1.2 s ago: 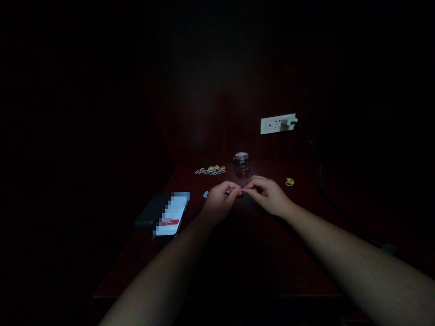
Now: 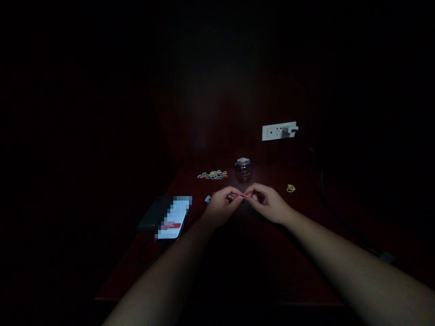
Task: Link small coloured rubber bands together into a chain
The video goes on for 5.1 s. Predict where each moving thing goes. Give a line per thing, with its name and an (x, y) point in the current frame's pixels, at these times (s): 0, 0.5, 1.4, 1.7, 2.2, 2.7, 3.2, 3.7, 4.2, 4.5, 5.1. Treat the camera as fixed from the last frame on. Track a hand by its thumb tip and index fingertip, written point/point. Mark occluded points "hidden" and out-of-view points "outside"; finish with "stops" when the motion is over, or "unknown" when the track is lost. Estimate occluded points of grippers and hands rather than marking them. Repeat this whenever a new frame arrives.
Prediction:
left hand: (243, 198)/(244, 196) (244, 200)/(245, 199) (244, 198)/(242, 197) (245, 200)/(242, 198) (241, 198)/(240, 197) (240, 200)/(240, 199) (242, 200)/(242, 198) (246, 201)/(246, 202) (248, 204)/(249, 199) (250, 208)/(251, 200) (249, 204)/(247, 208)
right hand: (246, 199)/(245, 198) (248, 198)/(248, 200) (246, 200)/(247, 201) (245, 202)/(248, 203) (245, 206)/(248, 208) (244, 207)/(248, 209) (245, 205)/(248, 207) (246, 200)/(249, 202) stops

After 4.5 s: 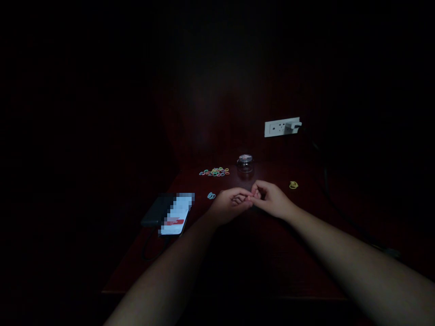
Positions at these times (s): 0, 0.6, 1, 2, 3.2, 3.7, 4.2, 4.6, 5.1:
left hand: (253, 204)/(254, 197) (252, 201)/(250, 204) (252, 200)/(250, 203) (252, 201)/(249, 206) (253, 205)/(249, 205) (251, 206)/(249, 205) (251, 205)/(251, 205) (249, 201)/(249, 202) (246, 193)/(248, 193)
right hand: (249, 200)/(255, 197) (248, 197)/(253, 199) (251, 188)/(255, 197) (250, 190)/(254, 199) (247, 199)/(252, 202) (246, 202)/(254, 203) (247, 204)/(254, 203) (247, 203)/(253, 202) (248, 198)/(250, 197)

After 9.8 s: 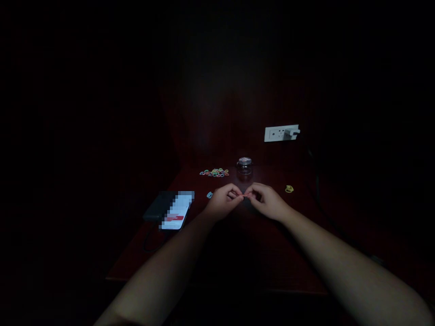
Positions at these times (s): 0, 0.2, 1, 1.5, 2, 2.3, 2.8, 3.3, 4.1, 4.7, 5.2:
right hand: (249, 197)/(246, 198) (249, 195)/(245, 197) (246, 196)/(251, 201) (245, 201)/(250, 206) (248, 202)/(253, 205) (246, 204)/(250, 206) (247, 198)/(248, 202) stops

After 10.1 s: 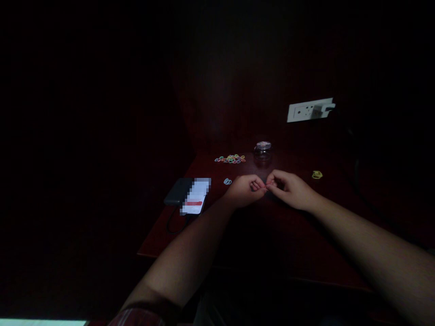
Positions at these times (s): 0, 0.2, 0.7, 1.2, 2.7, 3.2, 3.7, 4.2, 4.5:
left hand: (265, 191)/(264, 190) (263, 192)/(263, 191) (260, 189)/(260, 187) (267, 190)/(266, 185) (260, 178)/(255, 188) (266, 185)/(263, 187) (265, 189)/(263, 190) (258, 184)/(257, 185) (261, 186)/(259, 186)

